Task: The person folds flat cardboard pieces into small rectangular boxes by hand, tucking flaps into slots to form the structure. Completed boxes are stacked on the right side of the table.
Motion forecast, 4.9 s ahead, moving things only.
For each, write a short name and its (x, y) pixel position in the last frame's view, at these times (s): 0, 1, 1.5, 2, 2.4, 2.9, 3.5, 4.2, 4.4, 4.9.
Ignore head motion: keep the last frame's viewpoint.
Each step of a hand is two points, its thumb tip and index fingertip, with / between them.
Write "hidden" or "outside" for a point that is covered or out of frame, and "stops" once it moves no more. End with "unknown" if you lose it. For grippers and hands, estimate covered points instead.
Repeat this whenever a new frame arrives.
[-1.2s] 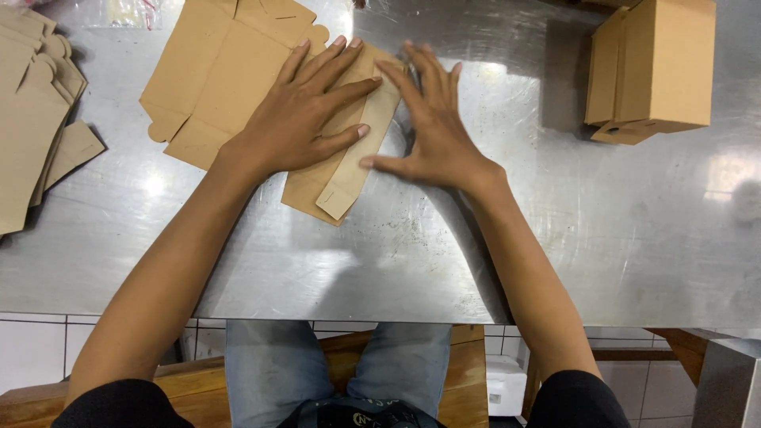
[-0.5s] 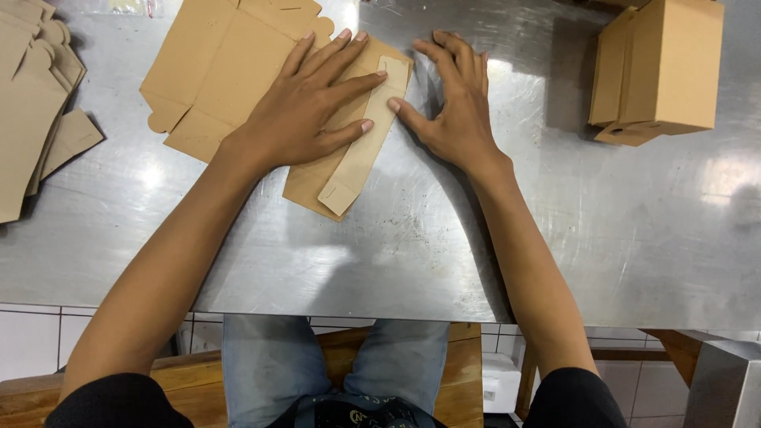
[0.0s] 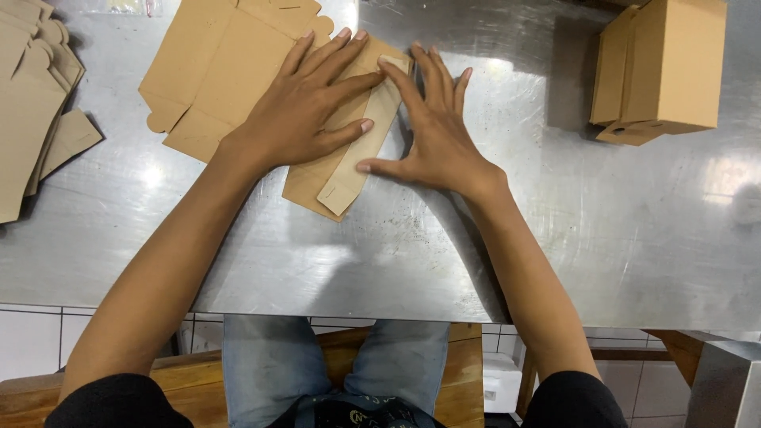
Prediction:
right hand: (356, 169)/(382, 63) (390, 96)/(397, 63) (380, 121)/(393, 65) (361, 171)/(385, 62) (356, 182)/(386, 59) (367, 142)/(382, 68) (399, 85)/(395, 71) (364, 165)/(386, 66) (356, 182)/(383, 63) (354, 184)/(386, 61)

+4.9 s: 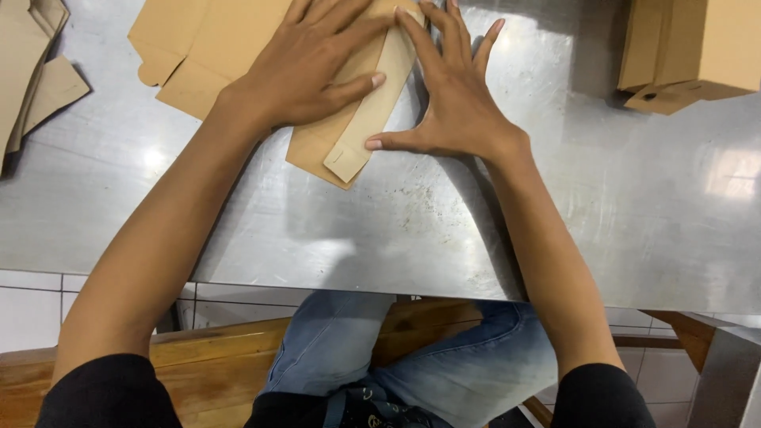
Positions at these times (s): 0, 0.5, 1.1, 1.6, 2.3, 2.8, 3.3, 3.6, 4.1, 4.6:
flat die-cut cardboard box blank: (281, 57) (284, 41) (297, 25) (277, 41) (263, 53) (278, 73) stops
left hand: (381, 77)/(396, 21) (344, 23)/outside outside (370, 25)/outside (383, 60)/(384, 30) (415, 121)/outside (421, 131)/outside (420, 129)/outside (417, 117)/outside (416, 100)/outside
right hand: (365, 147)/(404, 7) (396, 104)/(393, 96) (447, 35)/(470, 23) (385, 77)/(396, 45) (413, 96)/(406, 85) (426, 96)/outside (423, 122)/outside (413, 107)/outside (407, 95)/outside (417, 110)/outside

